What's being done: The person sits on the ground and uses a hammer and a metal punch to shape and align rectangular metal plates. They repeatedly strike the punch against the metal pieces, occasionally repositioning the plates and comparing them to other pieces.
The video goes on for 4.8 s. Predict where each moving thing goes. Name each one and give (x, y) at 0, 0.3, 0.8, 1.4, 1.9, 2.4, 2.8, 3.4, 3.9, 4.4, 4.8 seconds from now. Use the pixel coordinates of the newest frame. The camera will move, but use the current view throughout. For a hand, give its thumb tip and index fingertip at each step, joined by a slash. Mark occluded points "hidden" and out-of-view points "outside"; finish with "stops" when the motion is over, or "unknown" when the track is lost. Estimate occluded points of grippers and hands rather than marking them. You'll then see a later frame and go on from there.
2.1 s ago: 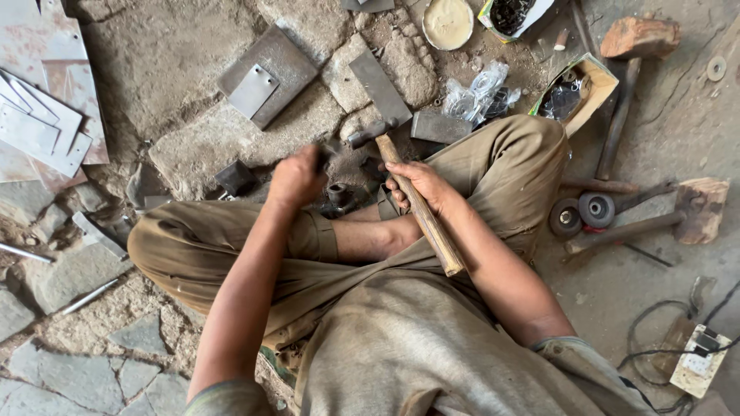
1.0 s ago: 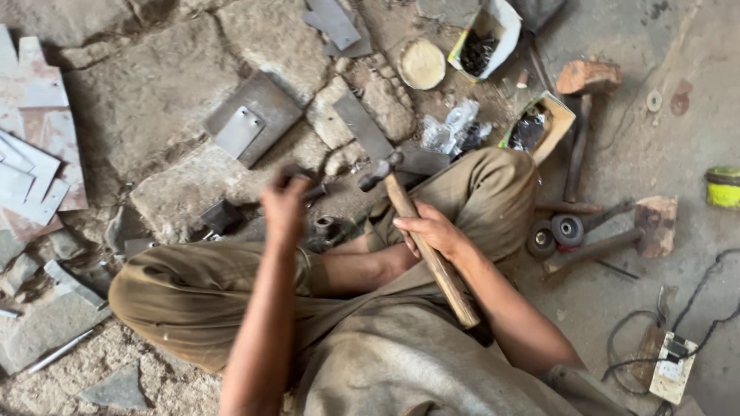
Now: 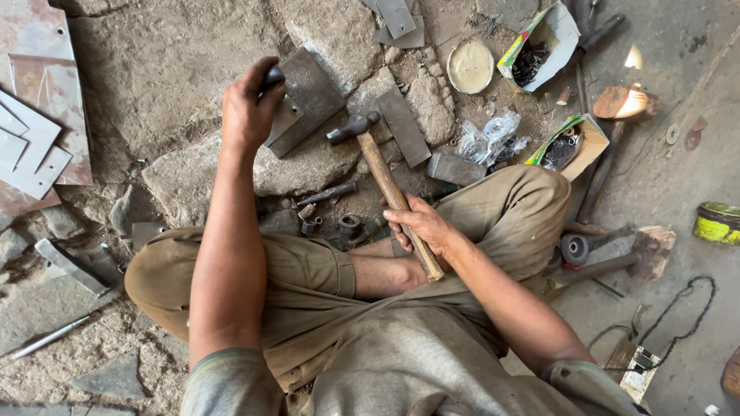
ball-peen hammer with wooden handle: (391, 194) (403, 152) (358, 112) (414, 165) (663, 184) (415, 149) (659, 106) (697, 135) (421, 98) (578, 81) (413, 73)
small rectangular metal plate with holes: (284, 116) (284, 116) (284, 116) (284, 116) (284, 116) (284, 116) (272, 116) (279, 111) (282, 102) (288, 97) (291, 100)
short thick metal punch: (273, 77) (276, 79) (276, 86) (275, 84) (282, 97) (263, 121) (239, 110) (245, 108) (250, 101) (243, 97) hidden
left hand: (282, 88)/(275, 61) (282, 84)/(254, 35) (282, 86)/(234, 30) (286, 95)/(278, 73) (292, 105)/(259, 51) (297, 132)/(266, 96) (265, 118)/(253, 123) (274, 114)/(263, 124) (266, 107)/(254, 101) (283, 115)/(266, 88) (289, 123)/(269, 98)
right hand: (389, 213)/(384, 203) (398, 186)/(405, 178) (382, 156)/(394, 146) (417, 203)/(417, 196) (519, 196)/(499, 158) (423, 196)/(432, 184) (544, 203)/(540, 166) (583, 179)/(529, 135) (421, 166)/(421, 156) (459, 179)/(437, 146) (423, 159)/(414, 160)

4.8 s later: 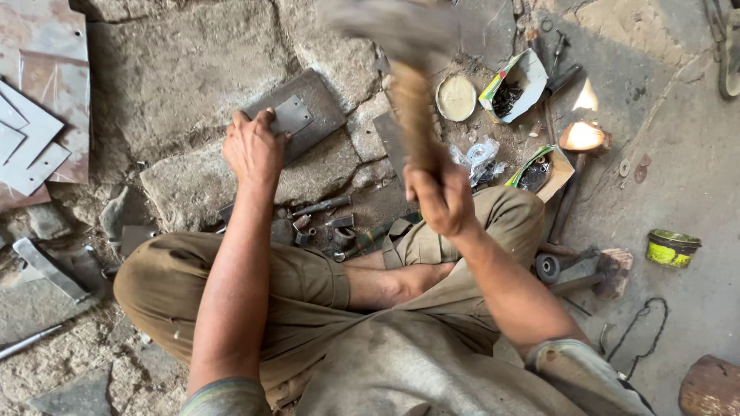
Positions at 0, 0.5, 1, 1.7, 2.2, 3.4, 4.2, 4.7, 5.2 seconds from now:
ball-peen hammer with wooden handle: (412, 98) (366, 142) (347, 120) (390, 215) (382, 206) (525, 67) (364, 137) (377, 151) (394, 207)
dark tapered metal block: hidden hidden hidden (229, 207) (230, 196) (302, 97) (287, 119) (283, 118) (261, 104)
left hand: (286, 139)/(268, 115) (283, 136)/(268, 111) (284, 139)/(269, 116) (212, 190)/(190, 167) (230, 216)/(205, 172) (314, 127)/(290, 88) (296, 148)/(275, 105) (295, 140)/(268, 101) (310, 129)/(292, 86)
right hand: (419, 174)/(409, 176) (387, 175)/(387, 170) (364, 157)/(369, 163) (398, 207)/(385, 231) (384, 201)/(374, 213) (489, 151)/(464, 133) (370, 161)/(372, 165) (376, 154)/(377, 166) (394, 196)/(387, 218)

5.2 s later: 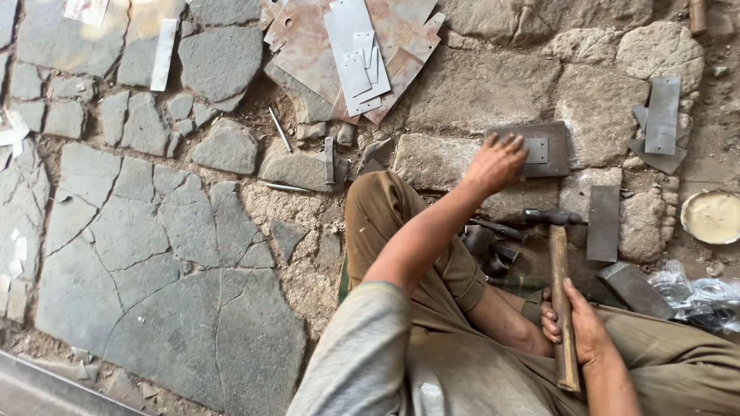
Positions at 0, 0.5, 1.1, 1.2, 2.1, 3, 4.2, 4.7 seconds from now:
ball-peen hammer with wooden handle: (561, 291) (545, 302) (548, 296) (550, 297) (651, 182) (548, 311) (660, 183) (556, 182)
small rectangular metal plate with holes: (533, 150) (533, 150) (533, 150) (533, 150) (533, 150) (513, 155) (536, 156) (529, 155)
dark tapered metal block: (499, 141) (502, 147) (480, 252) (482, 252) (503, 143) (442, 153) (525, 151) (504, 155)
left hand: (525, 178)/(534, 140) (509, 139)/(513, 134) (473, 241)/(480, 233) (471, 245)/(480, 232) (508, 173)/(506, 135) (431, 178)/(428, 142) (511, 181)/(512, 142) (496, 179)/(494, 141)
right hand: (567, 282)/(546, 297) (555, 296)/(532, 310) (554, 275)/(532, 282) (555, 272)/(533, 282) (634, 217)/(625, 218) (505, 195)/(522, 143) (621, 226)/(620, 224) (560, 201)/(555, 203)

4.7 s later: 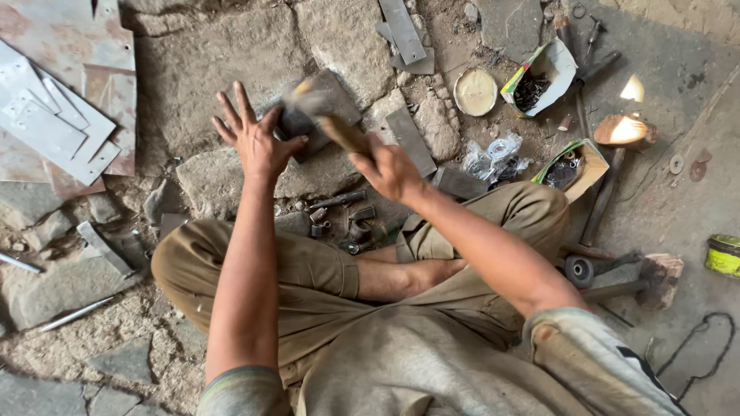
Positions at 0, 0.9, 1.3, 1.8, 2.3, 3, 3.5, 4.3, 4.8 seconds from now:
ball-peen hammer with wooden handle: (345, 136) (429, 235) (429, 235) (427, 229) (374, 110) (413, 163) (412, 132) (429, 135) (361, 85)
small rectangular metal plate with holes: (318, 105) (301, 113) (312, 119) stops
dark tapered metal block: (294, 122) (225, 171) stops
dark steel chisel: (338, 200) (341, 187) (256, 97) (252, 96) (276, 100) (272, 112) (285, 111) (279, 79) (302, 82)
left hand: (307, 143)/(281, 107) (330, 201)/(322, 192) (269, 102)/(255, 99) (269, 102)/(256, 99) (305, 107)/(276, 100) (284, 114)/(269, 111) (302, 120)/(289, 113) (287, 85)/(276, 81) (312, 98)/(305, 89)
right hand: (362, 146)/(362, 147) (314, 120)/(303, 93) (351, 150)/(353, 114) (412, 222)/(415, 222) (376, 158)/(387, 123) (413, 186)/(415, 178) (413, 182)/(418, 157) (423, 166)/(428, 166) (362, 125)/(375, 111)

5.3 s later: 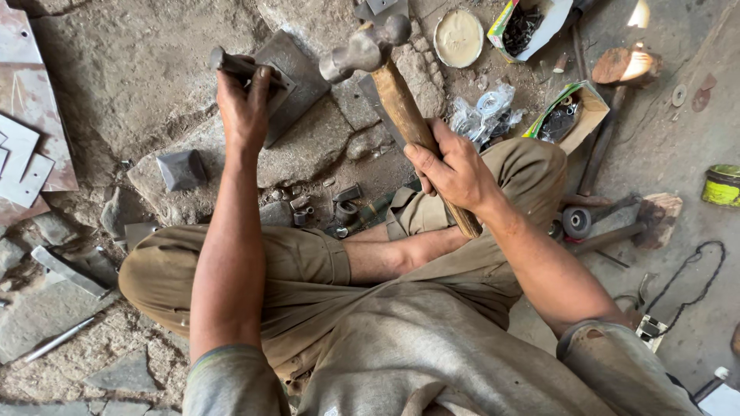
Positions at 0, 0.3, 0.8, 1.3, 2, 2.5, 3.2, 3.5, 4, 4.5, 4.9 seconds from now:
ball-peen hammer with wooden handle: (408, 121) (449, 88) (405, 166) (400, 193) (401, 201) stops
small rectangular metal plate with holes: (279, 91) (279, 91) (274, 87) (168, 105) hidden hidden hidden hidden hidden hidden hidden
dark steel chisel: (245, 67) (250, 66) (245, 76) (138, 121) (134, 162) (116, 151) (119, 165) (117, 190) stops
long rectangular metal plate with hole: outside outside outside outside outside (382, 28) (312, 165) stops
long rectangular metal plate: (375, 104) (375, 104) (375, 104) (375, 104) (375, 104) (375, 104) (385, 93) (397, 86) (390, 86) (311, 55) (239, 75)
thin pointed steel punch: (60, 340) (60, 340) (60, 340) (60, 340) (60, 340) (60, 340) (60, 340) (60, 340) (60, 340) (60, 340) (75, 337)
left hand: (263, 71)/(253, 64) (268, 72)/(257, 64) (256, 83)/(240, 66) (187, 117)/(173, 120) (135, 169)/(117, 164) (119, 159)/(100, 156) (127, 171)/(110, 164) (299, 194)/(286, 186) (249, 157)/(239, 138) (28, 226)/(17, 232) (91, 333)/(77, 333)
right hand: (407, 148)/(409, 141) (434, 153)/(433, 127) (395, 165)/(398, 170) (390, 165)/(386, 174) outside (402, 62)/(420, 23) (389, 124)/(403, 98) (400, 88)/(405, 76) (396, 116)/(393, 100) (346, 92)/(336, 77) (280, 105)/(278, 98)

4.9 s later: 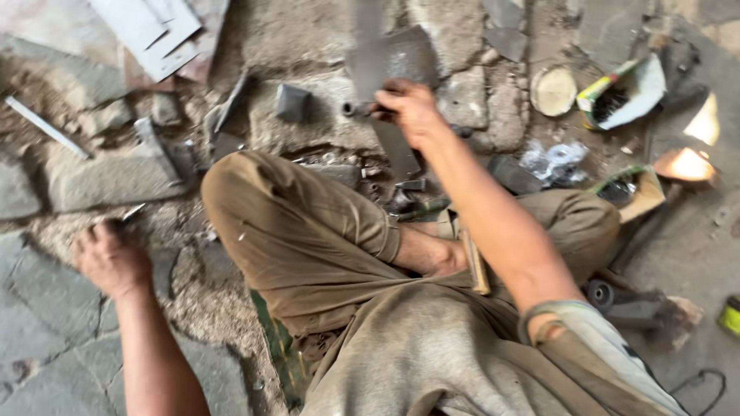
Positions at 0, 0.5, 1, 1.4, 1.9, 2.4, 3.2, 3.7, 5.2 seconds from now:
ball-peen hammer with wooden handle: (475, 260) (475, 260) (475, 260) (475, 260) (475, 260) (475, 260) (473, 225) (482, 214) hidden
long rectangular metal plate: (369, 52) (333, 78) (362, 111) (370, 138) (362, 71) (364, 72) (366, 70) stops
thin pointed steel punch: (125, 217) (146, 251) (265, 119) (268, 71) (313, 78) (329, 87) (345, 90) (350, 90) (288, 74)
left hand: (125, 226)/(114, 221) (128, 236)/(122, 223) (261, 115)/(269, 109) (274, 66)/(261, 54) (319, 75)/(308, 68) (336, 87)/(321, 79) (355, 99)/(344, 91) (353, 91)/(344, 91) (290, 63)/(277, 55)
right hand: (380, 93)/(380, 87) (359, 107)/(357, 101) (391, 124)/(391, 120) (404, 144)/(400, 139) (353, 109)/(356, 110) (355, 111)/(371, 105) (437, 197)/(445, 193) (423, 158)/(437, 157) (362, 84)/(362, 78)

